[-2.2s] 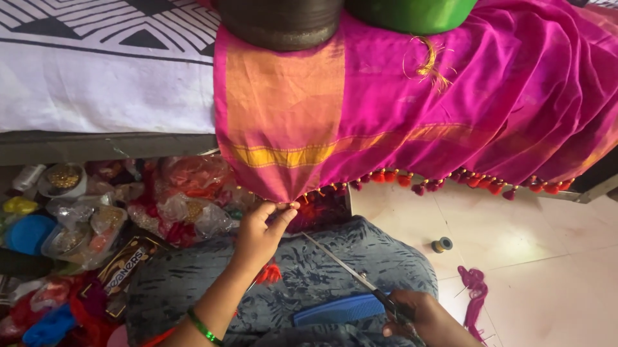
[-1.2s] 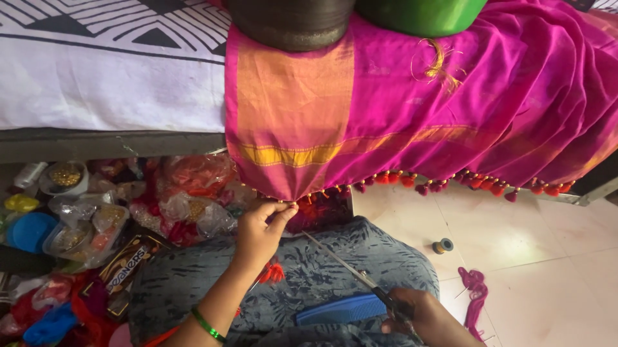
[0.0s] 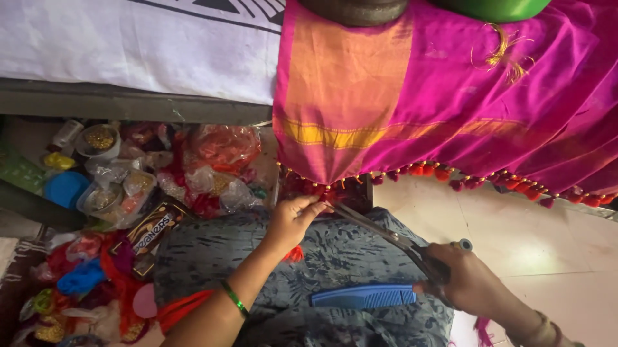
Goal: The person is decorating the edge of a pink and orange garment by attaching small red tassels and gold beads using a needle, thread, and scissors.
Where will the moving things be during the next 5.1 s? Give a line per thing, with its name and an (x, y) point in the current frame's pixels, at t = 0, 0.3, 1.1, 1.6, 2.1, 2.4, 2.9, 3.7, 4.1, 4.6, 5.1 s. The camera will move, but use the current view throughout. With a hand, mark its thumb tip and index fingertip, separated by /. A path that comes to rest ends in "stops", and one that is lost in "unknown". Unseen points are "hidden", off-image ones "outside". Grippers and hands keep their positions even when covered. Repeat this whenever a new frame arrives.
black-handled metal scissors: (398, 239) (385, 224) (397, 228) (412, 268) (388, 250) (415, 265) (415, 265) (415, 265) (415, 265) (404, 261) (412, 267)
pink and orange saree with tassels: (430, 101) (432, 101) (445, 96) (438, 100) (414, 101) (435, 100) (438, 97) (430, 93) (434, 93) (420, 98) (433, 91)
left hand: (322, 205)/(328, 203) (323, 211)/(328, 208) (333, 203)/(330, 186) (293, 192)/(286, 193) (293, 181)/(303, 192) (304, 188)/(311, 182) (330, 200)/(326, 184) (308, 178)/(313, 181) (309, 172)/(319, 185) (301, 173)/(316, 184) (333, 172)/(332, 158)
right hand: (411, 290)/(426, 263) (399, 273)/(415, 246) (402, 271)/(418, 257) (425, 302)/(429, 289) (378, 267)/(376, 249) (332, 221)/(335, 196) (326, 236)/(327, 234) (376, 241)/(373, 234) (415, 257)/(415, 250) (409, 281)/(410, 268) (426, 312)/(433, 289)

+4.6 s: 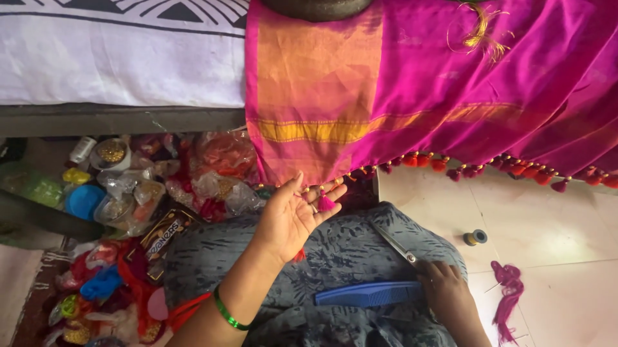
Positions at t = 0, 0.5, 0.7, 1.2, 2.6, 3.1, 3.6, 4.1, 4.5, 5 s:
black-handled metal scissors: (411, 258) (423, 263) (443, 273) (443, 264) (424, 266) (434, 269) (421, 250) (403, 239) (401, 237) (410, 244)
pink and orange saree with tassels: (410, 89) (427, 81) (431, 77) (438, 80) (434, 78) stops
left hand: (296, 174)/(311, 183) (329, 170)/(329, 156) (317, 174)/(323, 168) (287, 165)/(312, 166) (332, 195)/(339, 188) (364, 194)/(369, 178) (370, 163)/(376, 158) (369, 180)/(373, 177) stops
right hand: (421, 279)/(421, 265) (442, 309)/(449, 286) (449, 315)/(466, 298) (453, 308)/(457, 296) (440, 308)/(439, 292) (423, 307)/(430, 290) (401, 301)/(422, 285) (383, 290)/(400, 268) (376, 286)/(403, 269) (389, 293)/(412, 274)

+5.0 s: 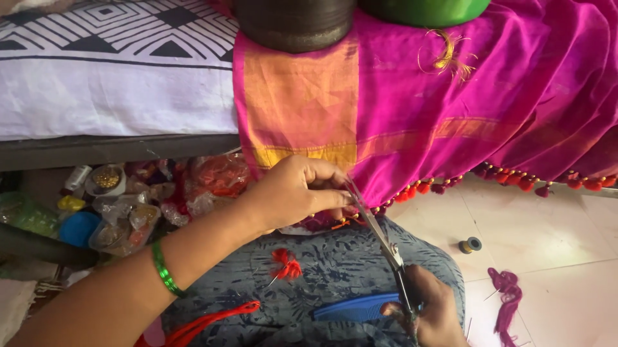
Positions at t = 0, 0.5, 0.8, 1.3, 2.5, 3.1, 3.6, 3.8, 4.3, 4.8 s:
black-handled metal scissors: (395, 258) (397, 256) (396, 257) (396, 258) (423, 266) (412, 267) (397, 253) (398, 252) (399, 249) (402, 247)
pink and orange saree with tassels: (402, 104) (403, 105) (402, 107) (399, 106) (376, 107) (389, 110) stops
left hand: (347, 199)/(354, 197) (349, 204)/(355, 203) (345, 207)/(354, 205) (346, 211)/(354, 204) (297, 187)/(306, 190) (317, 215)/(319, 209) stops
right hand: (381, 308)/(403, 288) (382, 303)/(407, 292) (381, 305)/(411, 289) (383, 307)/(409, 289) (437, 310)/(440, 301) (438, 297)/(442, 289) (418, 294)/(428, 277) (417, 289)/(424, 276) (420, 290)/(428, 271) (421, 291)/(431, 267)

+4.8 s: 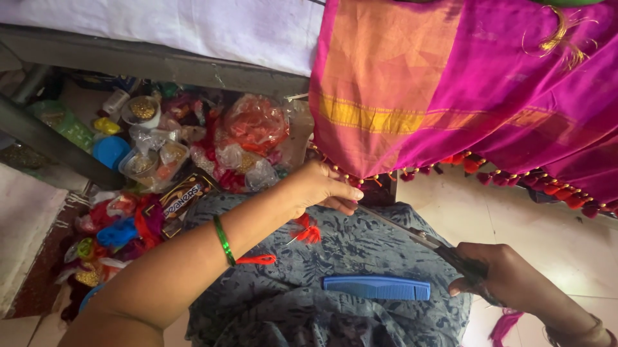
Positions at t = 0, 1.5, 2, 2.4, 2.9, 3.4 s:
black-handled metal scissors: (433, 243) (437, 250) (430, 238) (427, 246) (424, 244) (414, 251)
left hand: (357, 195)/(357, 189) (351, 174)/(353, 177) (356, 185)/(355, 188) (354, 186)/(354, 188) (354, 187)/(353, 187) (349, 154)/(354, 164)
right hand: (446, 291)/(459, 270) (452, 293)/(463, 278) (440, 278)/(457, 268) (437, 286)/(449, 268) (430, 285)/(446, 268) (426, 291)/(437, 272)

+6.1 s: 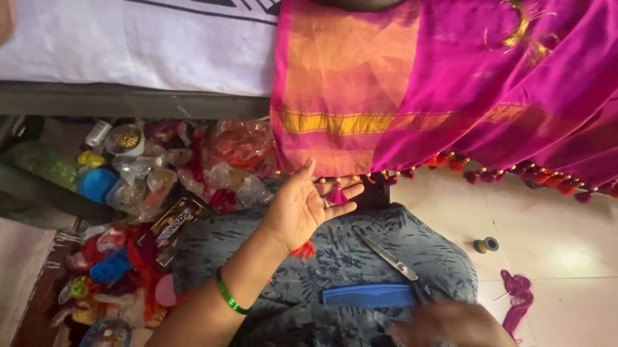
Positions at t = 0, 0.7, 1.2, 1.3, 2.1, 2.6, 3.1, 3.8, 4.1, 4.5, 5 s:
pink and orange saree with tassels: (433, 89) (459, 109) (459, 109) (459, 109) (459, 109) (459, 109) (459, 109) (459, 109) (459, 109) (459, 109) (436, 90)
small red thread tuft: (304, 250) (304, 250) (322, 234) (323, 232) (334, 215) (422, 272) (393, 264) (346, 250) (338, 238) (367, 257) (367, 257)
needle with red thread: hidden (293, 249) hidden hidden hidden outside (516, 346) (379, 286) (389, 259) (407, 240) (403, 240)
left hand: (306, 160)/(337, 171) (278, 260)/(277, 264) (280, 283)/(273, 276) (277, 271)/(272, 266) (317, 217)/(311, 214) (394, 283)/(395, 260) (386, 282)/(388, 276) (369, 293)/(380, 291) (373, 281)/(382, 277) (380, 222)/(378, 189) (382, 178)/(386, 177)
right hand: outside/(404, 339) (359, 273)/(356, 258) (293, 265)/(285, 251) (295, 266)/(292, 259) outside outside (403, 288)/(403, 279) (388, 281)/(388, 275) (391, 260)/(387, 256) (407, 235)/(405, 232) (406, 232)/(403, 230)

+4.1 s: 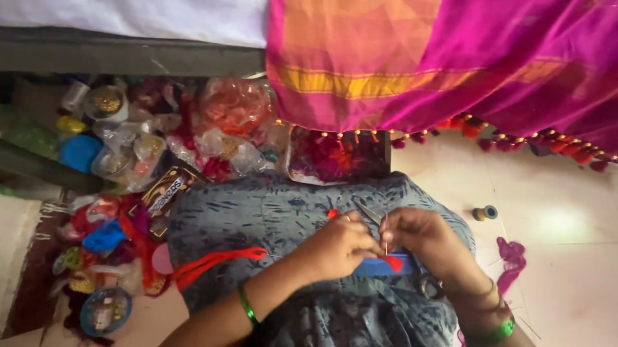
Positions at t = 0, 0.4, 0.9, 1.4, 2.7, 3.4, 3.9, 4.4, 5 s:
pink and orange saree with tassels: (444, 58) (444, 58) (441, 55) (444, 61) (452, 64) (460, 63) (468, 54) (464, 57) (458, 54)
small red thread tuft: (334, 215) (365, 234) (365, 234) (365, 234) (365, 234) (365, 234) (365, 234) (365, 234) hidden
needle with red thread: (386, 236) (403, 217) (397, 218) (400, 213) (398, 192) (404, 189) (424, 189) (424, 186) (418, 175)
left hand: (369, 259)/(378, 255) (377, 199)/(375, 165) (380, 153)/(384, 152) (381, 169)/(382, 172) (394, 200)/(396, 197) (391, 201)/(393, 196) (407, 174)/(424, 184) (408, 187)/(415, 183) (398, 172)/(407, 187)
right hand: (388, 237)/(383, 233) (405, 212)/(403, 209) (403, 209)/(401, 207) (403, 209)/(397, 204) (417, 192)/(411, 182) (433, 195)/(431, 188) (440, 191)/(438, 182) (442, 187)/(443, 179) (436, 170)/(444, 170)

